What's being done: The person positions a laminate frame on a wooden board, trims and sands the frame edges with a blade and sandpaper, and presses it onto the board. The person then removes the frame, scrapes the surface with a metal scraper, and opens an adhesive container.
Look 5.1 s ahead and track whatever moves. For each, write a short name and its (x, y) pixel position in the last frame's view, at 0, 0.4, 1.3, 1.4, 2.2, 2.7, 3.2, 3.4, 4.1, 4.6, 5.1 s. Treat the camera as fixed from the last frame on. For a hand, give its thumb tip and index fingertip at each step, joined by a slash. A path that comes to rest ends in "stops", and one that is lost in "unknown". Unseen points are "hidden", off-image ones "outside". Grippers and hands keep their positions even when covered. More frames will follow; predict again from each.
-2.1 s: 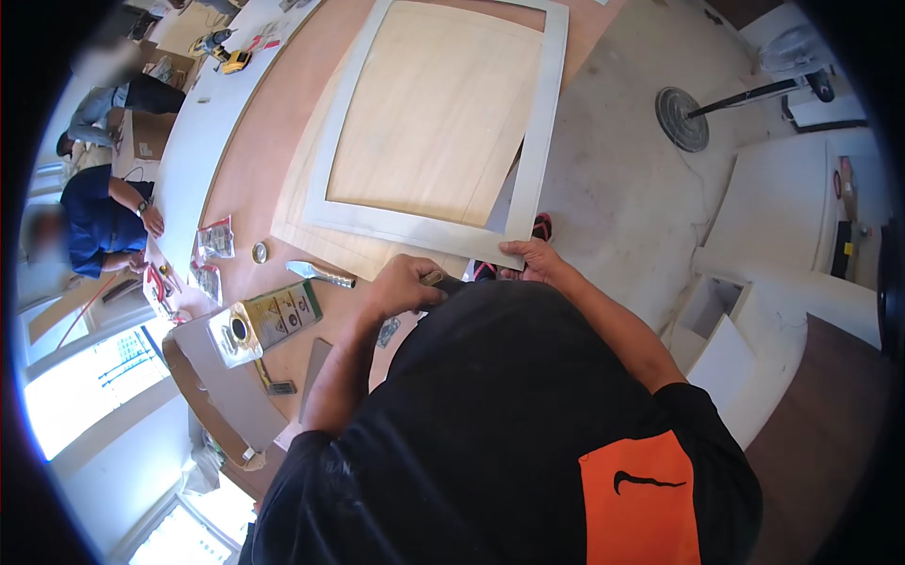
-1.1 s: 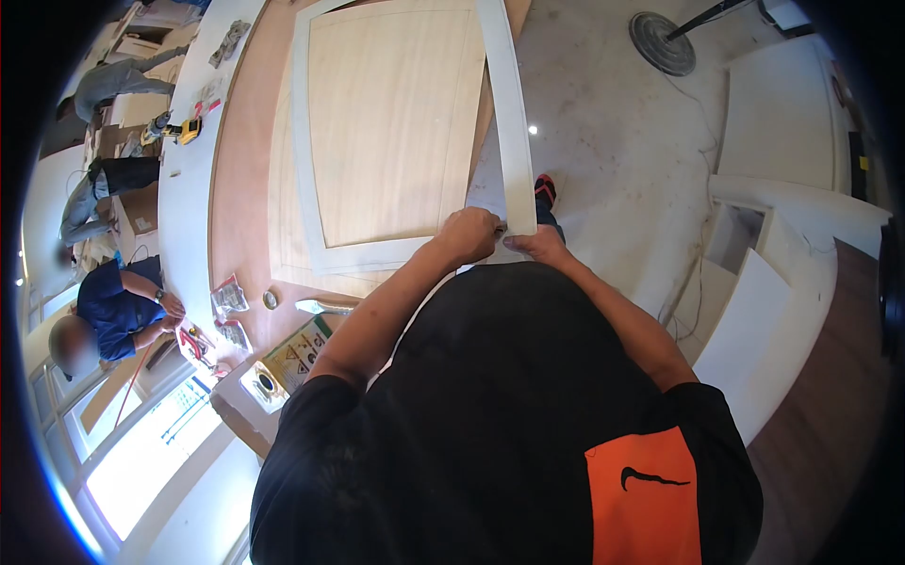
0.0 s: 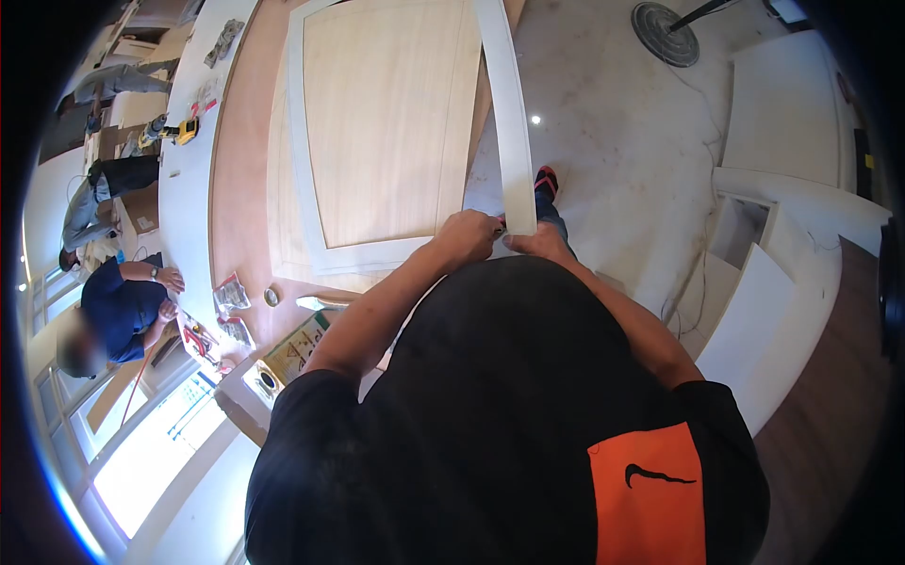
white rectangular laminate frame: (400, 124) (399, 120) (401, 121) (401, 120) (401, 120) (402, 119) (399, 117) (399, 120) (399, 121) (399, 119) (377, 98)
dark folded sandpaper piece: (501, 225) (499, 224) (502, 224) (503, 222) (506, 223) (507, 222) (504, 222) (504, 219) (488, 213) (504, 224) (469, 211)
left hand: (488, 237)/(493, 234) (490, 236)/(493, 234) (494, 238)/(496, 234) (496, 238)/(496, 236) (494, 235)/(500, 231) (497, 234)/(504, 229) (498, 232)/(497, 228) (498, 234)/(500, 229) (482, 219)/(488, 209) (496, 237)/(508, 230) (464, 219)/(474, 204)
right hand: (507, 237)/(509, 233) (509, 239)/(512, 234) (510, 242)/(514, 234) (509, 242)/(512, 232) (512, 235)/(516, 230) (512, 233)/(518, 230) (512, 234)/(518, 230) (510, 235)/(517, 228) (511, 232)/(513, 228) (512, 237)/(517, 229) (524, 216)/(521, 201)

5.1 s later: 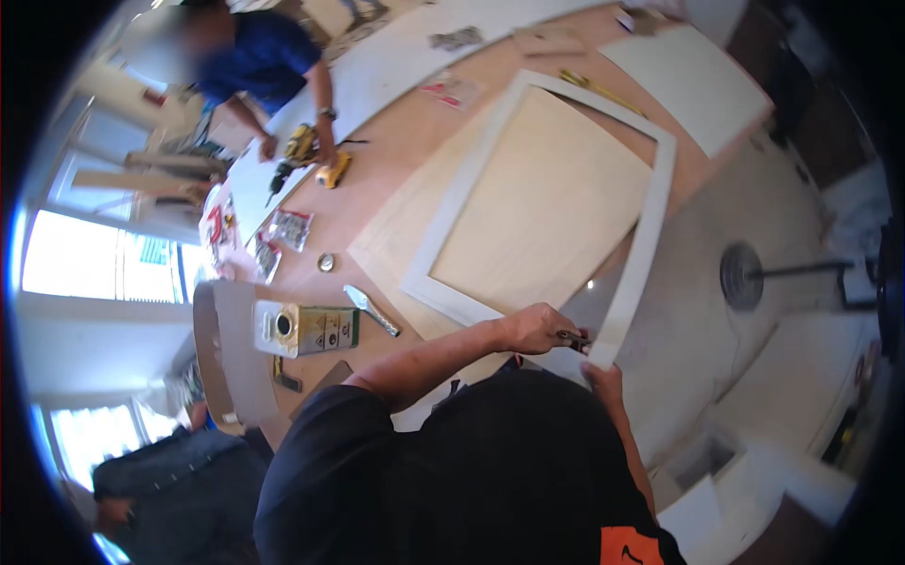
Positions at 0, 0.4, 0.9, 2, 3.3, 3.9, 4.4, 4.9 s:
white rectangular laminate frame: (552, 205) (533, 214) (539, 214) (542, 209) (554, 198) (543, 209) stops
dark folded sandpaper piece: (571, 338) (545, 311) (533, 354) (546, 329) (517, 320) (545, 324) (567, 327) (508, 328)
left hand: (565, 341)/(577, 335) (537, 309)/(538, 308) (525, 352)/(529, 350) (556, 359)/(569, 332) (533, 350)/(544, 335) (554, 338)/(553, 339) (559, 338)/(568, 328) (519, 351)/(522, 327)
right hand: (585, 363)/(586, 351) (600, 336)/(593, 338) (580, 344)/(570, 348) (581, 348)/(575, 344) (584, 350)/(577, 324) (581, 354)/(573, 328) (580, 349)/(571, 335) (581, 344)/(573, 342)

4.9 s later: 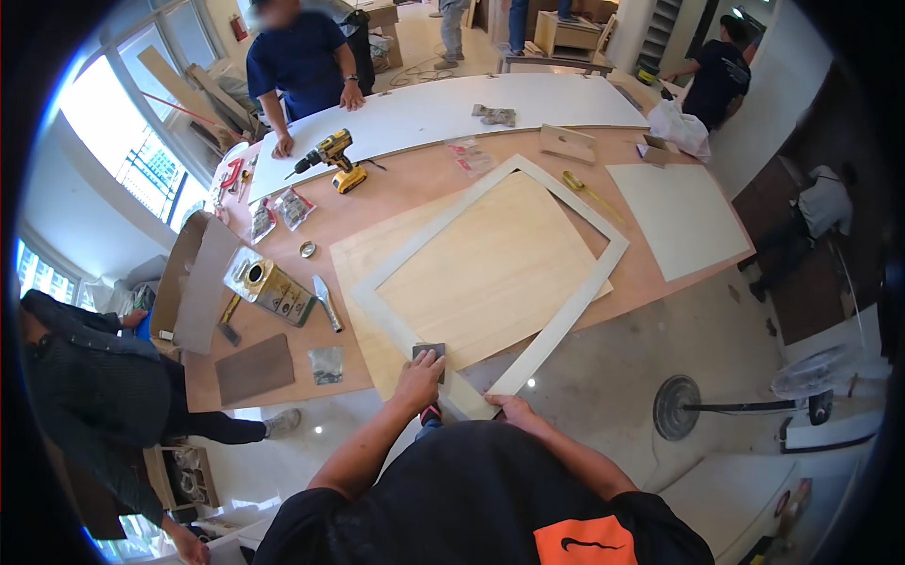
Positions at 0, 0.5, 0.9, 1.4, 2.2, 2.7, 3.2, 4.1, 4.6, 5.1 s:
white rectangular laminate frame: (495, 275) (497, 277) (490, 290) (491, 295) (490, 292) (484, 279) (479, 279) (475, 283) (481, 290) (472, 293)
dark folded sandpaper piece: (430, 356) (431, 357) (466, 364) (490, 378) (493, 370) (494, 372) (493, 370) (481, 376) (469, 377) (456, 384)
left hand: (432, 378)/(442, 359) (430, 377)/(437, 356) (463, 374)/(465, 358) (492, 384)/(492, 387) (490, 376)/(494, 376) (490, 379)/(499, 373) (492, 382)/(501, 372) (480, 384)/(488, 373) (464, 386)/(466, 376) (447, 404)/(452, 397)
right hand: (488, 394)/(482, 392) (528, 359)/(517, 357) (506, 377)/(498, 378) (496, 396)/(490, 397) (488, 398)/(484, 401) (486, 394)/(484, 399) (487, 393)/(486, 398) (504, 380)/(499, 380) (497, 376)/(486, 375) (555, 324)/(546, 323)

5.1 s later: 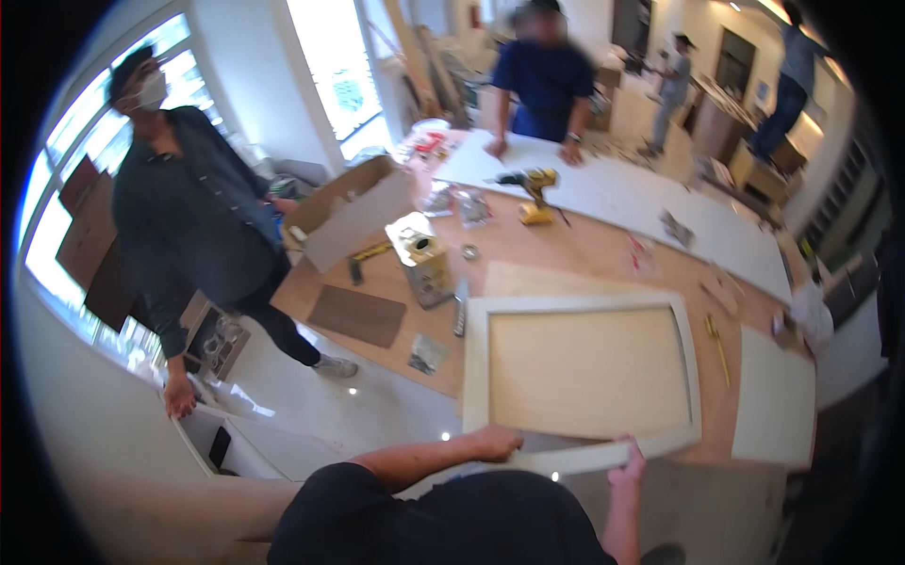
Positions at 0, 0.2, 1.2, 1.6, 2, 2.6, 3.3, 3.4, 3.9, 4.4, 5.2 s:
white rectangular laminate frame: (587, 376) (589, 369) (595, 373) (602, 377) (609, 375) (583, 372) (585, 377) (588, 379) (598, 382) (597, 384) (612, 385)
dark folded sandpaper piece: (528, 441) (523, 441) (583, 447) (593, 447) (581, 442) (575, 442) (583, 449) (602, 448) (623, 451) (627, 456) (600, 457)
left hand: (509, 452)/(515, 449) (515, 446)/(520, 444) (585, 455)/(593, 447) (589, 453)/(604, 444) (579, 451)/(586, 449) (571, 452)/(581, 446) (580, 456)/(588, 452) (595, 456)/(603, 450) (619, 457)/(626, 451) (622, 463)/(633, 452) (599, 465)/(606, 460)
right hand: (633, 440)/(627, 436) (649, 439)/(642, 434) (638, 441)/(628, 438) (631, 446)/(624, 446) (750, 418)/(770, 422) (676, 457)/(677, 465) (606, 465)/(599, 464) (604, 464)/(597, 464) (605, 465)/(598, 469) (607, 465)/(600, 471) (631, 470)/(624, 469)

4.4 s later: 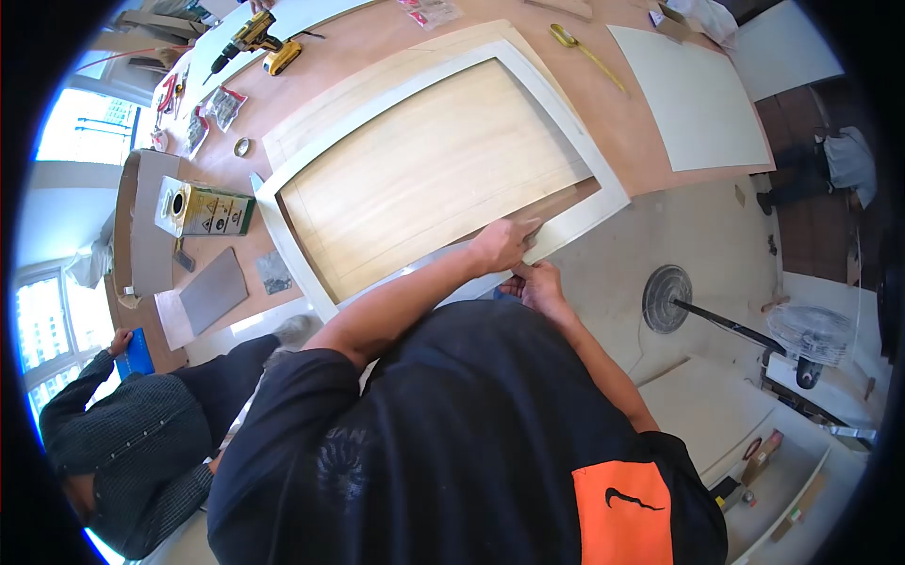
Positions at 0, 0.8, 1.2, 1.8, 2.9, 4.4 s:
white rectangular laminate frame: (438, 172) (454, 164) (459, 169) (468, 164) (474, 166) (476, 174)
dark folded sandpaper piece: (530, 234) (495, 255) (533, 236) (582, 197) (570, 211) (586, 211)
left hand: (528, 246)/(536, 225) (498, 266)/(506, 252) (536, 245)/(542, 229) (584, 207)/(586, 189) (566, 226)/(573, 204) (582, 225)/(590, 206)
right hand: (514, 256)/(512, 264) (547, 247)/(540, 247) (581, 217)/(578, 218) (581, 211)/(576, 211) (602, 204)/(596, 199) (608, 207)/(601, 203)

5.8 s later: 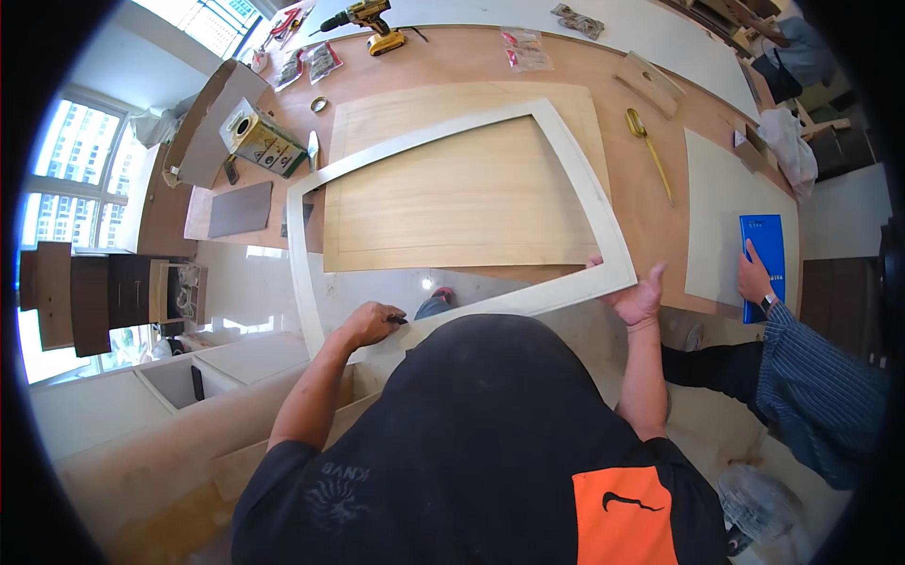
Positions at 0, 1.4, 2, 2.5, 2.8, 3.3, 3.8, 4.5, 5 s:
white rectangular laminate frame: (452, 219) (503, 192) (466, 174) (478, 185) (479, 184) (477, 189) (471, 185) (466, 190) (458, 190)
dark folded sandpaper piece: (396, 319) (432, 212) (493, 286) (508, 301) (518, 290) (493, 295) (557, 263) (544, 268) (569, 251)
left hand: (396, 326)/(403, 315) (422, 223)/(434, 205) (487, 289)/(491, 280) (504, 307)/(505, 295) (516, 296)/(512, 289) (489, 300)/(496, 297) (553, 274)/(562, 261) (538, 277)/(548, 265) (565, 261)/(577, 247)
right hand: (660, 257)/(609, 250) (578, 326)/(578, 323) (519, 301)/(519, 301) (519, 310)/(522, 313) (518, 311)/(521, 312) (560, 282)/(555, 289) (559, 276)/(559, 274) (611, 255)/(606, 253) (596, 244)/(600, 235)

